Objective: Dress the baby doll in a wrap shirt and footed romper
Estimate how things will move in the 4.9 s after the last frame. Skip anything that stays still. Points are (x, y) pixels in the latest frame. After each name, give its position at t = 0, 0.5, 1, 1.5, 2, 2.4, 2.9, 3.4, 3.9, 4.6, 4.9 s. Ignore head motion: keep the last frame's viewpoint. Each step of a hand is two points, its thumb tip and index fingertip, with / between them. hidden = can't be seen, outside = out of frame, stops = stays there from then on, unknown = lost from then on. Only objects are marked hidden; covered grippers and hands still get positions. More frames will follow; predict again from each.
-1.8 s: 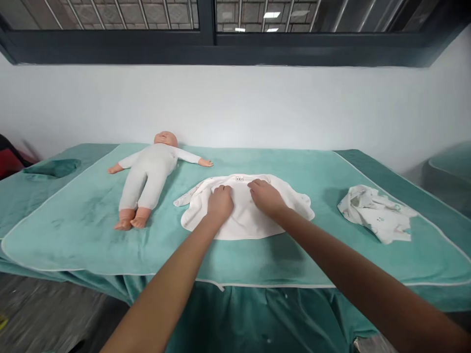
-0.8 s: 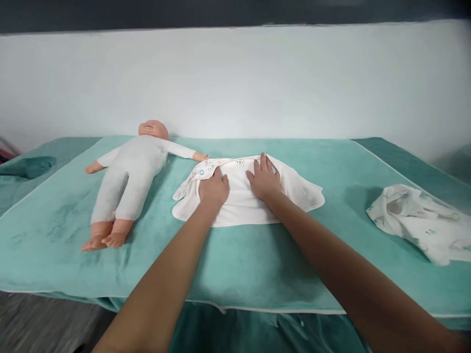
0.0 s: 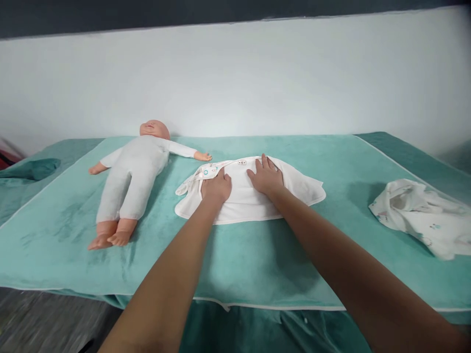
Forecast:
left hand: (226, 175)/(223, 168) (226, 175)/(222, 172) (224, 176)/(221, 170) (223, 176)/(219, 171) (222, 176)/(217, 167) (222, 177)/(220, 176) stops
right hand: (250, 170)/(257, 160) (245, 174)/(246, 167) (243, 172)/(246, 163) (243, 170)/(246, 163) (239, 171)/(247, 159) (239, 176)/(236, 175) (249, 224)/(249, 219) (251, 225)/(250, 230) (312, 181)/(317, 183) (329, 162)/(330, 157) (309, 174)/(303, 171)

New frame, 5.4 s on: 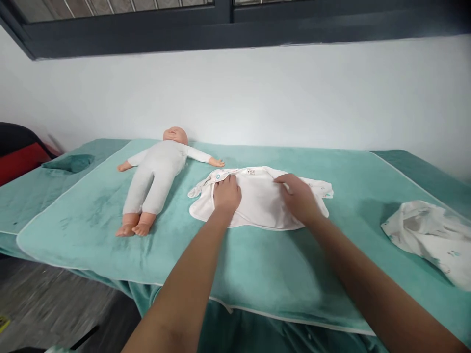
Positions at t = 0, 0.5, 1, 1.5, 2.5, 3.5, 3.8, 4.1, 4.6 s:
left hand: (235, 186)/(235, 181) (206, 190)/(206, 179) (182, 189)/(182, 179) (196, 193)/(199, 189) (183, 208)/(182, 202) stops
right hand: (282, 187)/(273, 184) (230, 185)/(229, 184) (219, 195)/(219, 184) (228, 188)/(224, 184) (216, 211)/(219, 198) (299, 230)/(291, 229) (286, 217)/(278, 215) (252, 186)/(253, 180) (244, 185)/(249, 175)

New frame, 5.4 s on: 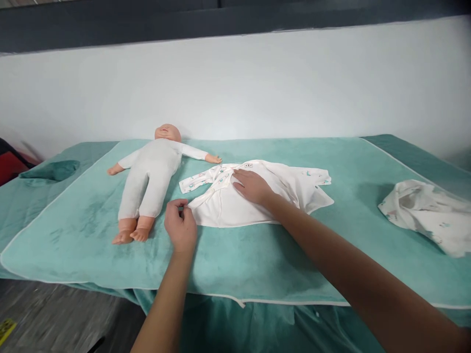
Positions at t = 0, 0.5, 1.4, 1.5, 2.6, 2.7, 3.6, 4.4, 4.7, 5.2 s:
white printed baby wrap shirt: (253, 196) (252, 195) (253, 194) (253, 194) (247, 198) (247, 198) (247, 198) (247, 198) (239, 204) (238, 202)
baby doll: (154, 165) (154, 165) (154, 165) (154, 165) (154, 165) (153, 168) (187, 167) (265, 192) (264, 193) (272, 191)
left hand: (186, 210)/(188, 204) (185, 214)/(191, 208) (185, 214)/(191, 209) (185, 214)/(192, 209) (147, 182)/(146, 170) (145, 180)/(136, 172) unknown
right hand: (236, 183)/(233, 175) (251, 170)/(251, 166) (288, 161)/(295, 173) (293, 154)/(293, 167) (231, 157)/(229, 155) (206, 150)/(208, 149) (174, 130)/(177, 135) (249, 152)/(253, 146) (215, 188)/(215, 182) (219, 175)/(220, 171)

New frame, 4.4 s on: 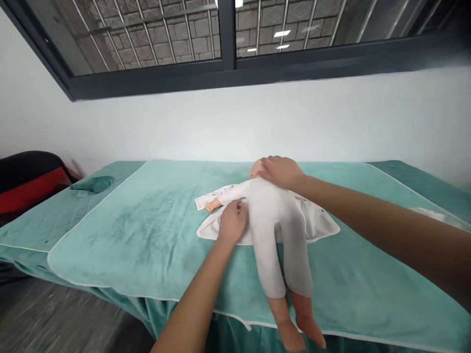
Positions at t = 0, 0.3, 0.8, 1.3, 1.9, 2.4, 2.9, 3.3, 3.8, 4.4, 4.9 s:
white printed baby wrap shirt: (254, 220) (249, 221) (248, 219) (245, 219) (246, 219) (246, 219) (245, 216) (240, 212) (251, 212) (240, 210) (241, 204)
baby doll: (274, 211) (273, 212) (279, 210) (278, 212) (278, 210) (276, 213) (277, 210) (274, 209) (276, 208) (265, 207) (263, 208)
left hand: (247, 207)/(248, 208) (239, 217)/(243, 213) (219, 199)/(221, 198) (221, 203)/(222, 202) (238, 211)/(239, 210) (236, 206)/(238, 201) (251, 182)/(254, 185) (251, 192)/(255, 191) (241, 224)/(247, 215) (204, 203)/(206, 192) (245, 232)/(241, 224)
right hand: (259, 174)/(262, 169) (228, 205)/(228, 199) (232, 193)/(233, 190) (235, 195)/(241, 192) (238, 187)/(235, 185) (298, 180)/(298, 188) (297, 184)/(298, 188) (293, 186)/(291, 188) (290, 188)/(294, 197) (279, 191)/(284, 194) (278, 193)/(280, 196)

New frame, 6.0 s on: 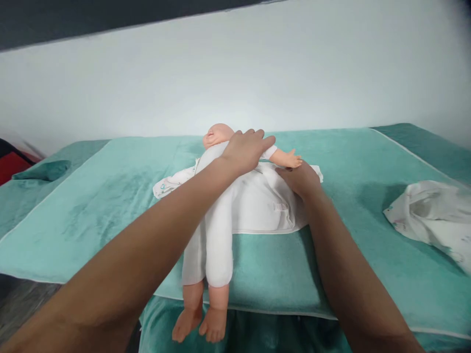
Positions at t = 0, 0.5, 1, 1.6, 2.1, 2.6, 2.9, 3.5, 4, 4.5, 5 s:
white printed baby wrap shirt: (235, 195) (260, 197) (236, 184) (223, 185) (222, 191) (230, 184) (230, 185) (232, 176) stops
baby doll: (215, 191) (216, 189) (222, 197) (221, 198) (221, 198) (228, 196) (225, 197) (229, 188) stops
white printed footed romper: (434, 218) (434, 218) (434, 218) (434, 218) (434, 218) (434, 218) (434, 218) (434, 218) (434, 218) outside hidden
left hand: (253, 155)/(266, 150) (262, 162)/(264, 145) (228, 146)/(230, 145) (219, 161)/(216, 152) (203, 174)/(203, 172) (212, 164)/(211, 179) (210, 170)/(214, 175) (213, 182)/(221, 174) (209, 180)/(212, 170) (205, 200)/(207, 191) (221, 339)/(222, 252)

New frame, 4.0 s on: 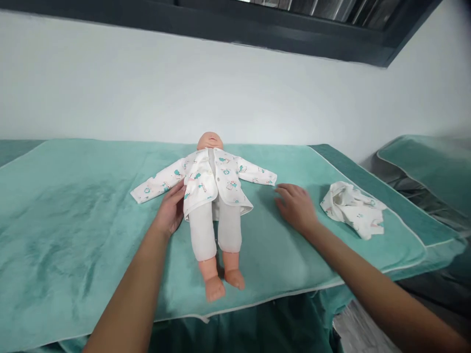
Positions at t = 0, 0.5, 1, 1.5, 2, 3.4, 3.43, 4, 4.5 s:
white printed footed romper: (353, 207) (356, 204) (257, 270) (225, 288) outside (212, 352) (213, 351) outside (233, 312)
left hand: (191, 188)/(192, 178) (188, 207)/(188, 198) (224, 317)/(213, 248) (187, 288)/(174, 239) (202, 312)/(199, 277) (205, 306)/(198, 281) (208, 308)/(203, 282) (224, 307)/(225, 289) (246, 282)/(241, 276)
right hand: (279, 199)/(275, 192) (337, 218)/(340, 221) (281, 316)/(265, 283) (258, 326)/(238, 286) (207, 311)/(236, 284) outside outside outside (257, 265)/(242, 260)

